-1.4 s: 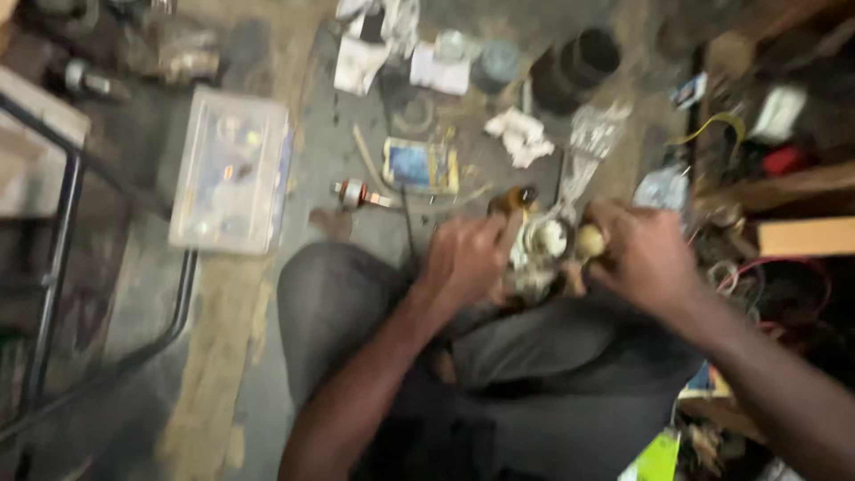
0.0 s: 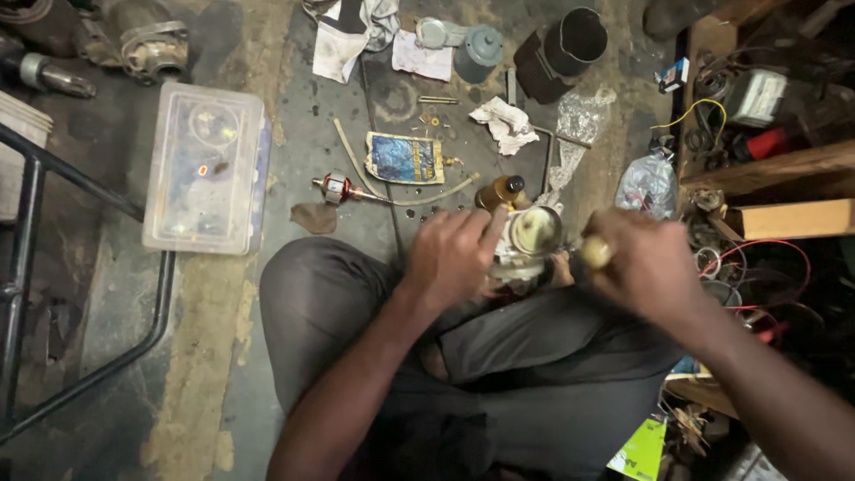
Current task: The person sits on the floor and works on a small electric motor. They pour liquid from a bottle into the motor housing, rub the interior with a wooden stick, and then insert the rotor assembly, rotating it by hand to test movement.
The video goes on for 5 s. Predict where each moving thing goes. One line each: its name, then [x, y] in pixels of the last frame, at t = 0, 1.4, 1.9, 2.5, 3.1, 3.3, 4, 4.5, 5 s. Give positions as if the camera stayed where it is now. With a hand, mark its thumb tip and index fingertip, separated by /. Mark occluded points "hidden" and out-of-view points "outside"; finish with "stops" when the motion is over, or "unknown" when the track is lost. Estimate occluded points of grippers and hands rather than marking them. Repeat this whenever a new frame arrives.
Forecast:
silver motor gear housing: [524, 246] [471, 203] [519, 235] [510, 237] [511, 243] [509, 245] [499, 256] [467, 234] [450, 231]
tool with tan handle: [594, 251] [512, 223] stops
black rag: [448, 441] [436, 445] [447, 450] hidden hidden hidden hidden hidden [484, 435]
left hand: [501, 269]/[508, 217] [433, 192]/[487, 221] [524, 268]/[484, 202] [529, 270]/[478, 220] [522, 258]/[488, 222] [520, 259]/[486, 224] [510, 292]/[473, 235] [466, 272]/[438, 210] [442, 270]/[443, 207]
right hand: [588, 272]/[587, 241] [481, 473]/[461, 456] [483, 476]/[474, 456] [523, 287]/[555, 184] [523, 244]/[527, 231] [514, 249]/[518, 237] [511, 253]/[521, 208] [480, 231]/[487, 187] [530, 208]/[534, 183]

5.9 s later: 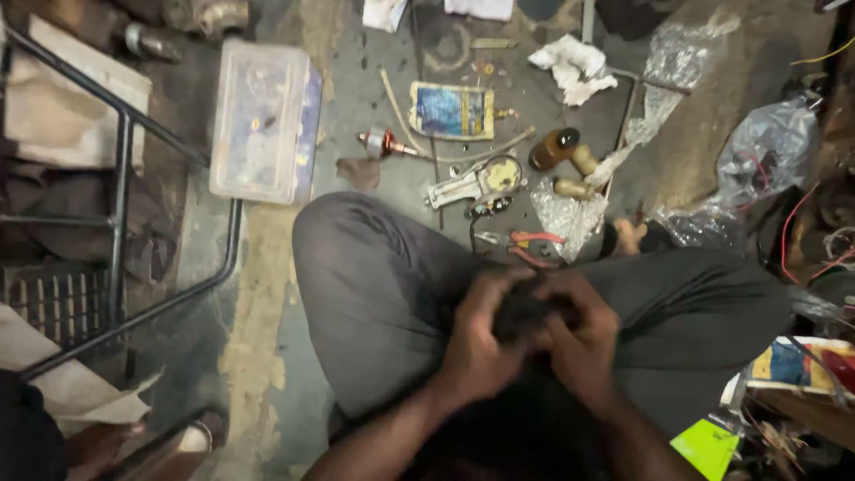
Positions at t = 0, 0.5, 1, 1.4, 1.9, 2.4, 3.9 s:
silver motor gear housing: [481, 184] [481, 184] [481, 184] [481, 184] [481, 184] [481, 184] [505, 194]
copper-wound rotor with shaft: [378, 142] [378, 142] [378, 142] [378, 142] [378, 142] [378, 142] [594, 240]
black rag: [529, 315] [394, 328] [451, 319] [486, 291] [480, 246] [469, 343] [434, 444]
left hand: [530, 319]/[516, 271] [356, 291]/[395, 288] [414, 336]/[416, 228] [291, 248]/[373, 190] [336, 289]/[413, 209] [459, 204]/[456, 169] [532, 238]/[514, 165]
right hand: [540, 315]/[539, 294] [412, 381]/[400, 327] [460, 345]/[432, 283] [515, 294]/[500, 254] [496, 259]/[494, 217] [498, 369]/[484, 326] [633, 268]/[613, 235]

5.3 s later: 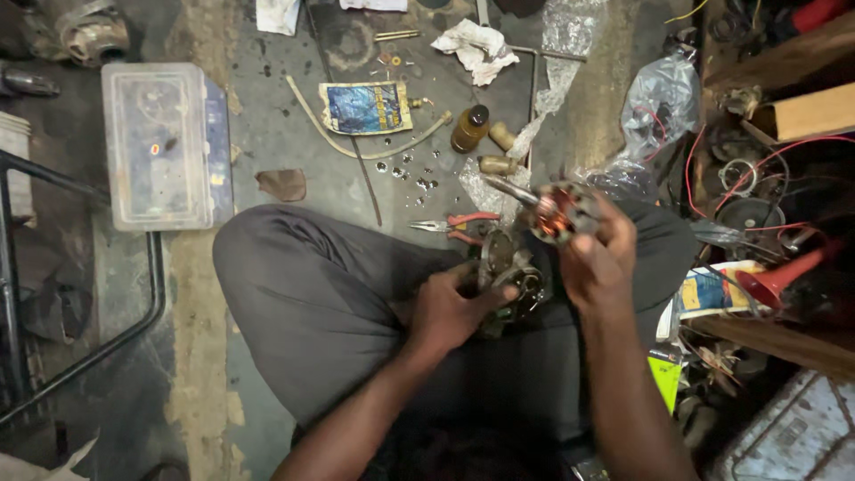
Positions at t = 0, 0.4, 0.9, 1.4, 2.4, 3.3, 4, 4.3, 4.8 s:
silver motor gear housing: [508, 281] [505, 279] [491, 280] [484, 276] [493, 271] [492, 267] [490, 268] [490, 270] [489, 281]
copper-wound rotor with shaft: [561, 214] [514, 203] [528, 172] [599, 250] [573, 264] [562, 273] [539, 281] [534, 284] [524, 279]
left hand: [506, 289]/[495, 269] [497, 275]/[475, 239] [487, 310]/[497, 245] [484, 313]/[488, 267] [481, 300]/[493, 272] [504, 314]/[514, 295] [495, 309]/[509, 295] [499, 316]/[505, 291] [494, 306]/[506, 285]
right hand: [577, 240]/[563, 190] [520, 223]/[507, 187] [532, 190]/[517, 159] [592, 295]/[617, 241] [557, 299]/[567, 241] [550, 319]/[568, 264] [547, 330]/[566, 272] [543, 327]/[562, 272] [543, 320]/[554, 280]

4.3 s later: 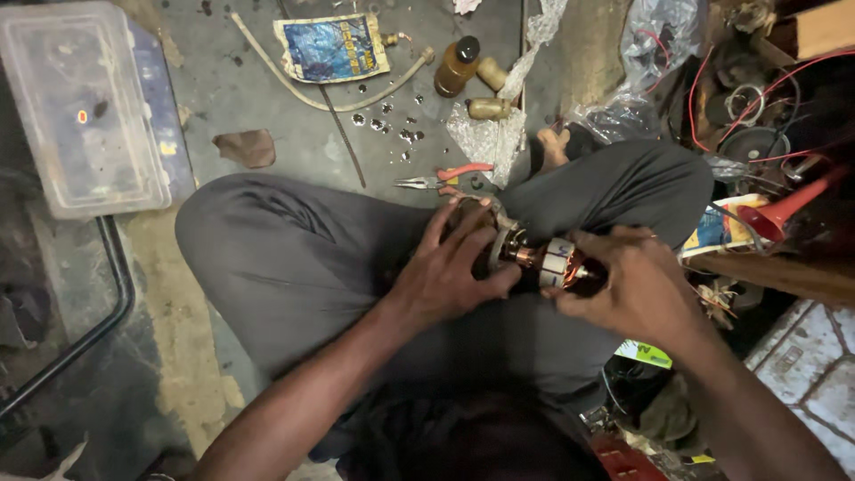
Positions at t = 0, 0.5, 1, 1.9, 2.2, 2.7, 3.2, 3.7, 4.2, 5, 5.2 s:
silver motor gear housing: [492, 238] [492, 250] [491, 247] [490, 246] [491, 249] [492, 253] [483, 274] [479, 275] [439, 276] stops
copper-wound rotor with shaft: [554, 263] [549, 255] [542, 248] [536, 243] [541, 254] [537, 253] [536, 259] [527, 261] [485, 247] [482, 239] [480, 235]
left hand: [505, 288]/[511, 261] [499, 277]/[512, 255] [499, 271]/[513, 250] [500, 283]/[508, 255] [502, 281]/[509, 263] [495, 287]/[504, 257] [486, 252]/[503, 240] [452, 273]/[492, 250] [428, 281]/[457, 256] [426, 277]/[449, 251] [425, 277]/[447, 250]
right hand: [556, 298]/[573, 234] [555, 290]/[564, 243] [545, 279]/[566, 230] [541, 281]/[556, 214] [552, 292]/[565, 224] [546, 292]/[560, 227] [545, 297]/[554, 231] [545, 302]/[542, 229] [517, 276]/[487, 212] [506, 276]/[477, 200] [503, 267]/[483, 193]

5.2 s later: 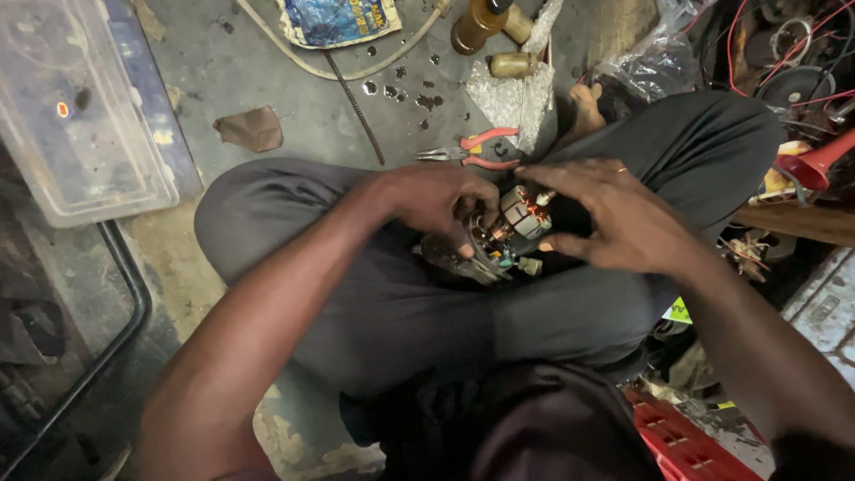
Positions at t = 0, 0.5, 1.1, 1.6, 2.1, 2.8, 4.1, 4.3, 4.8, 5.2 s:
silver motor gear housing: [470, 254] [472, 252] [467, 252] [466, 245] [463, 242] [468, 243] [469, 240] [472, 238] [475, 239] [483, 237]
copper-wound rotor with shaft: [524, 212] [521, 208] [521, 218] [508, 175] [507, 178] [507, 184] [503, 178] [502, 174] [511, 180] [519, 179]
left hand: [462, 258]/[482, 227] [465, 252]/[482, 223] [457, 256]/[481, 228] [456, 224]/[474, 200] [453, 224]/[465, 201] [453, 233]/[477, 207] [454, 227]/[475, 200] [456, 227]/[478, 199] [459, 228]/[466, 199] [462, 226]/[476, 188]
right hand: [548, 246]/[527, 165] [569, 221]/[521, 173] [546, 242]/[528, 185] [536, 199]/[490, 146] [512, 178]/[505, 158] [535, 207]/[488, 150] [526, 191]/[496, 154] [518, 180]/[496, 152] [518, 189]/[502, 153] [531, 205]/[505, 166]

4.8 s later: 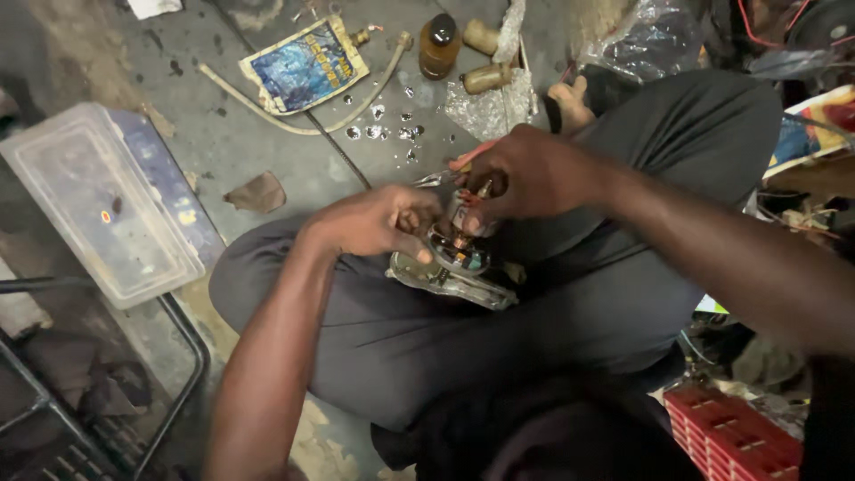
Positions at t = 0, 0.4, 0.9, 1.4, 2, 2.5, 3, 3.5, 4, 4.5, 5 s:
silver motor gear housing: [450, 270] [456, 268] [459, 267] [450, 263] [394, 236] [398, 241] [395, 250] [388, 257] [394, 256] stops
copper-wound rotor with shaft: [470, 211] [474, 211] [478, 208] [468, 190] [468, 193] [481, 206] [482, 221] [472, 231] [485, 222] stops
left hand: [430, 263]/[438, 232] [431, 262]/[445, 221] [432, 265]/[443, 224] [416, 221]/[420, 173] [313, 230]/[365, 184] [325, 218]/[360, 177] [325, 222]/[358, 181] [311, 231]/[355, 186] [323, 229]/[360, 185] [326, 223]/[362, 185] [338, 221]/[368, 183]
right hand: [477, 220]/[458, 186] [488, 235]/[459, 201] [484, 235]/[469, 197] [467, 214]/[448, 186] [478, 228]/[454, 165] [500, 240]/[478, 176] [491, 253]/[480, 195] [481, 270]/[463, 202] [489, 241]/[478, 201] [495, 225]/[485, 197] [493, 221]/[476, 204]

